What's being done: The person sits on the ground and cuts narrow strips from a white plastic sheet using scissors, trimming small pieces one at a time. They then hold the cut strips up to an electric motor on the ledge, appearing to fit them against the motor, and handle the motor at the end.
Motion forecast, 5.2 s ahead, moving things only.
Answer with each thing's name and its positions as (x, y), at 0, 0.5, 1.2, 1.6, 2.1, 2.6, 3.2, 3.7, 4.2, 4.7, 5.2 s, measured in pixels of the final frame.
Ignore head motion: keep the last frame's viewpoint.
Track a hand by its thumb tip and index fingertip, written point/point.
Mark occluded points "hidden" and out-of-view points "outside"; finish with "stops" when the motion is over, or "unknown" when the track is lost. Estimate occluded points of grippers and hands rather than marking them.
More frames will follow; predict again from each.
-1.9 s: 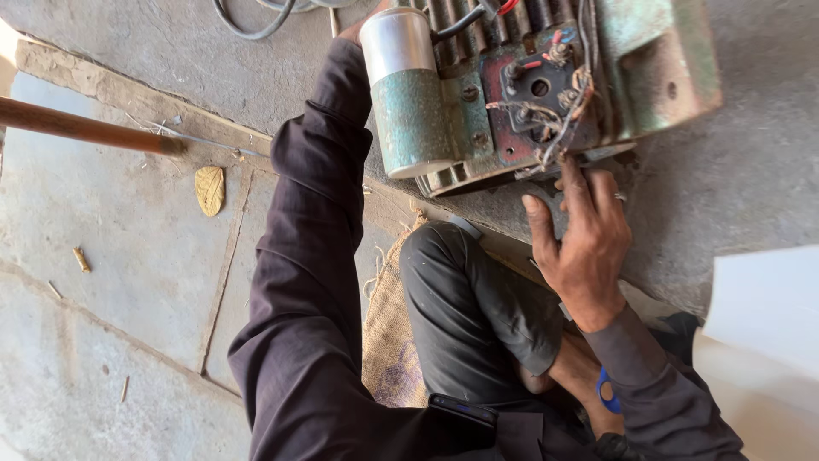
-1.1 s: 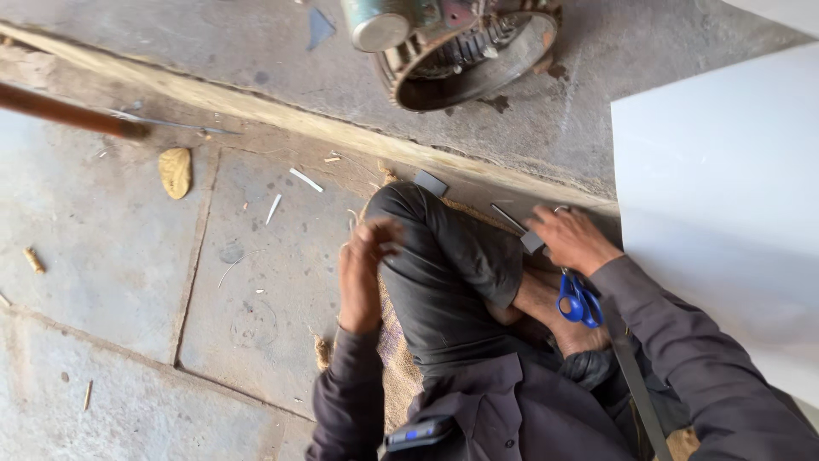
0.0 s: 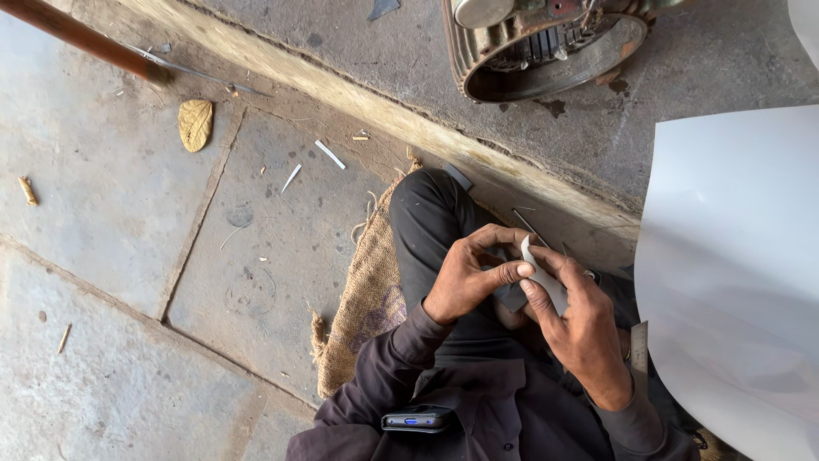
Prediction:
small white plastic strip: (543, 274) (548, 277) (554, 276) (552, 274) (560, 276) (559, 285) (542, 282) (543, 276) (508, 232) (515, 235) (517, 235)
blue-handled scissors: (586, 304) (586, 304) (586, 304) (586, 304) (586, 304) (586, 304) (586, 304) (586, 304) (586, 304) (579, 290) (567, 314)
left hand: (527, 271)/(531, 239) (533, 275)/(538, 250) (539, 275)/(544, 251) (541, 275)/(544, 250) (539, 282)/(549, 244) (538, 284)/(549, 259) (528, 259)/(526, 248) (536, 271)/(542, 240) (505, 250)/(505, 217) (519, 252)/(506, 214) (523, 239)/(524, 243)
right hand: (524, 282)/(540, 244) (537, 290)/(550, 257) (546, 290)/(560, 254) (546, 287)/(560, 251) (547, 292)/(562, 258) (548, 296)/(563, 268) (550, 282)/(561, 250) (553, 279)/(561, 254) (547, 327)/(572, 293) (566, 307)/(593, 279) (570, 353)/(544, 317)

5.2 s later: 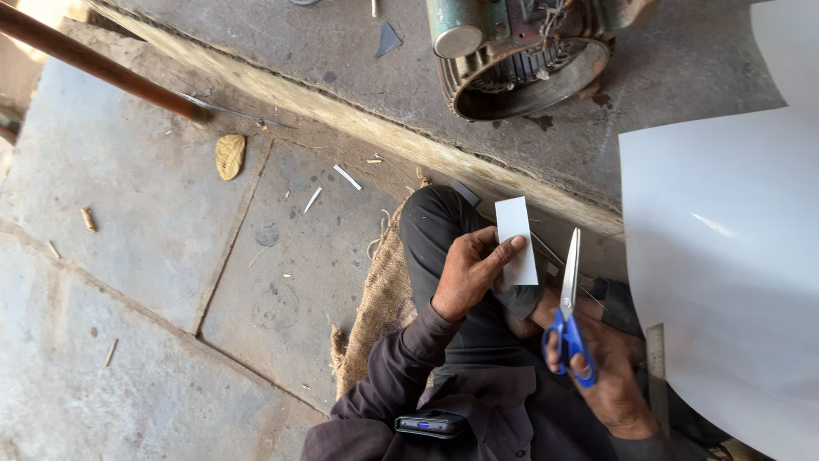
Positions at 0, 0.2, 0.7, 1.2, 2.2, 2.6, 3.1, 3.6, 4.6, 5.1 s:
small white plastic strip: (516, 241) (527, 238) (532, 239) (533, 242) (539, 220) (547, 221) (547, 223) (549, 221) (555, 231) (563, 241)
blue-handled scissors: (567, 315) (564, 320) (550, 322) (544, 320) (540, 305) (539, 301) (540, 298) (541, 302) (544, 299) (555, 298)
left hand: (520, 244)/(524, 249) (533, 246)/(532, 242) (541, 242)/(538, 247) (536, 244)/(542, 232) (546, 268)/(545, 207) (547, 268)/(548, 207) (547, 272)/(548, 209) (548, 270)/(551, 205) (553, 281)/(558, 215) (558, 291)/(567, 227)
right hand: (574, 355)/(550, 322) (582, 364)/(540, 328) (553, 354)/(536, 309) (547, 350)/(535, 305) (544, 340)/(533, 289) (545, 334)/(538, 284) (544, 332)/(539, 284) (542, 333)/(537, 289) (555, 336)/(540, 287) (560, 328)/(545, 287)

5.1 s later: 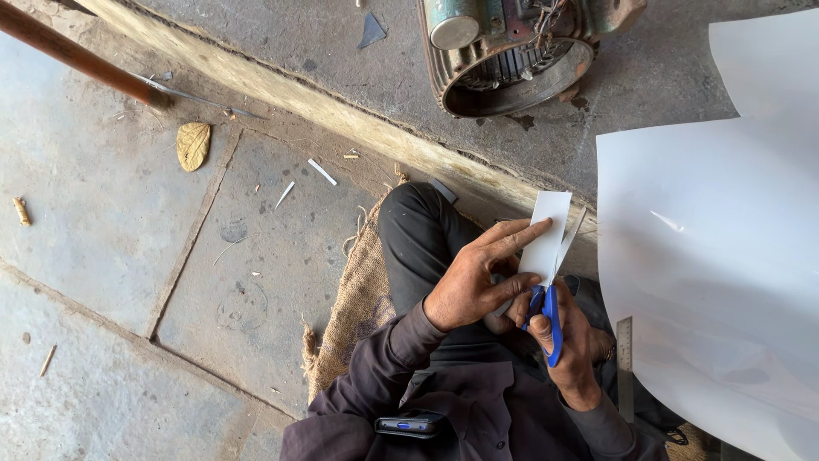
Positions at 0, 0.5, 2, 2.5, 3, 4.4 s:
small white plastic strip: (545, 237) (545, 236) (545, 248) (521, 222) (523, 224) (532, 230)
blue-handled scissors: (548, 289) (545, 289) (637, 218) (601, 237) (556, 283) (621, 256)
left hand: (540, 286)/(550, 223) (538, 284)/(548, 222) (503, 255)/(483, 173) (543, 239)/(548, 239) (544, 238)/(554, 239) (548, 257)/(553, 257)
right hand: (541, 321)/(524, 282) (530, 312)/(523, 288) (590, 256)/(606, 219) (572, 271)/(573, 249) (542, 318)/(535, 286) (573, 284)/(592, 253)

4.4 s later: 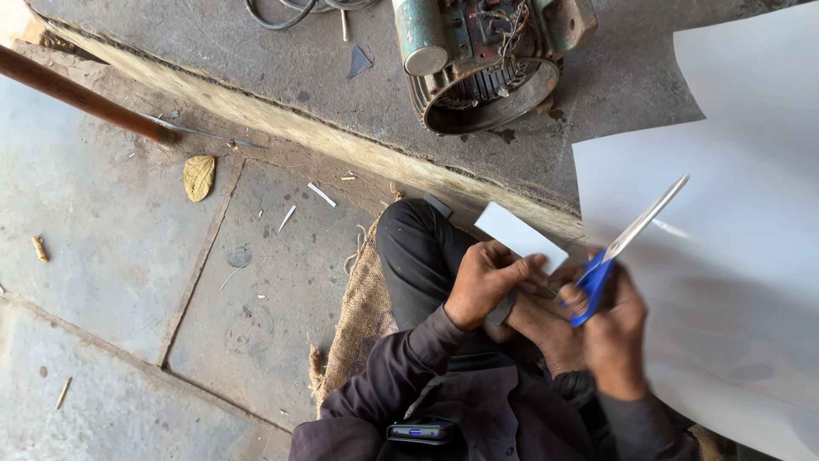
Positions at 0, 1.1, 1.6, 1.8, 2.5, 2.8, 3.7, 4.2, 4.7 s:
small white plastic strip: (521, 237) (530, 213) (534, 216) (535, 216) (537, 214) (538, 215) (547, 230) (549, 236) (541, 235)
blue-handled scissors: (608, 257) (537, 295) (530, 291) (530, 291) (533, 291) (535, 289) (544, 284) (548, 287) (555, 272)
left hand: (537, 262)/(544, 262) (531, 261)/(536, 208) (533, 268)/(538, 212) (532, 268)/(536, 212) (535, 267)/(539, 209) (535, 267)/(541, 209) (539, 282)/(551, 228) (539, 287)/(552, 234) (525, 278)/(541, 233)
right hand: (563, 287)/(581, 256) (531, 337)/(523, 288) (530, 330)/(518, 285) (531, 330)/(517, 285) (529, 326)/(521, 286) (525, 325)/(524, 288) (534, 314)/(529, 288) (531, 312)/(531, 284) (537, 301)/(555, 276)

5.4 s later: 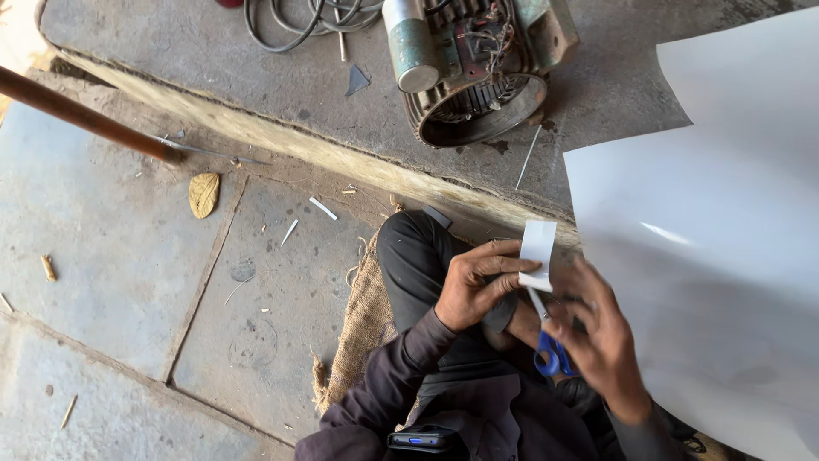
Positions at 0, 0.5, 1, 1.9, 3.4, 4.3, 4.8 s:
small white plastic strip: (537, 254) (534, 261) (535, 264) (550, 267) (540, 256) (546, 259) (544, 304)
left hand: (526, 282)/(532, 262) (526, 278)/(510, 235) (531, 275)/(517, 235) (540, 263)/(545, 258) (529, 256)/(535, 248) (529, 261)/(531, 247) (525, 306)/(533, 316)
right hand: (548, 326)/(572, 269) (544, 272)/(549, 255) (546, 269)/(549, 263) (565, 265)/(564, 259) (544, 274)/(554, 252) (557, 266)/(559, 261) (559, 318)/(546, 311)

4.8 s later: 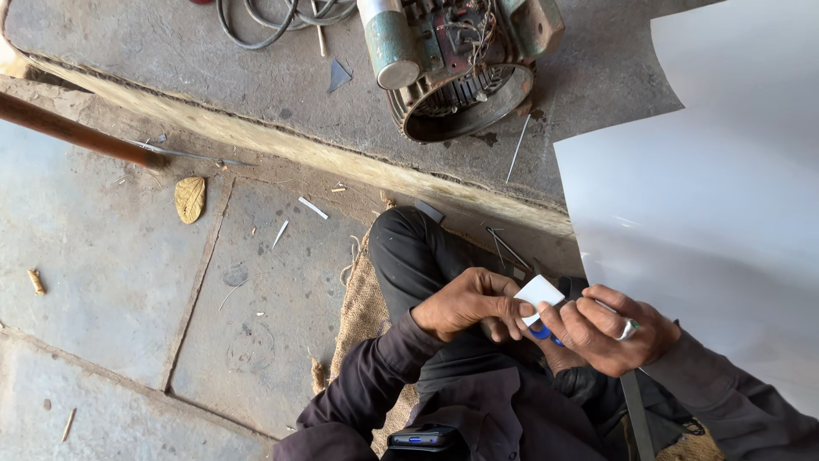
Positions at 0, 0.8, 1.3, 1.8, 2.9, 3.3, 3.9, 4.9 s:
small white plastic strip: (539, 298) (510, 228) (527, 230) (545, 235) (550, 232) (552, 238) (553, 242) (553, 258)
blue-handled scissors: (543, 330) (545, 305) (543, 301) (536, 294) (545, 290) (547, 292) (555, 294) (611, 253)
left hand: (519, 302)/(528, 311) (510, 245)/(513, 245) (527, 247)/(531, 244) (543, 250)/(544, 245) (548, 247)/(548, 243) (550, 255)/(548, 254) (548, 258)/(552, 264) (551, 273)/(551, 257)
right hand: (555, 312)/(541, 306) (547, 320)/(561, 306) (565, 321)/(526, 292) (533, 339)/(529, 287) (533, 318)/(531, 283) (540, 322)/(533, 291) (548, 322)/(539, 288) (560, 272)/(579, 238)

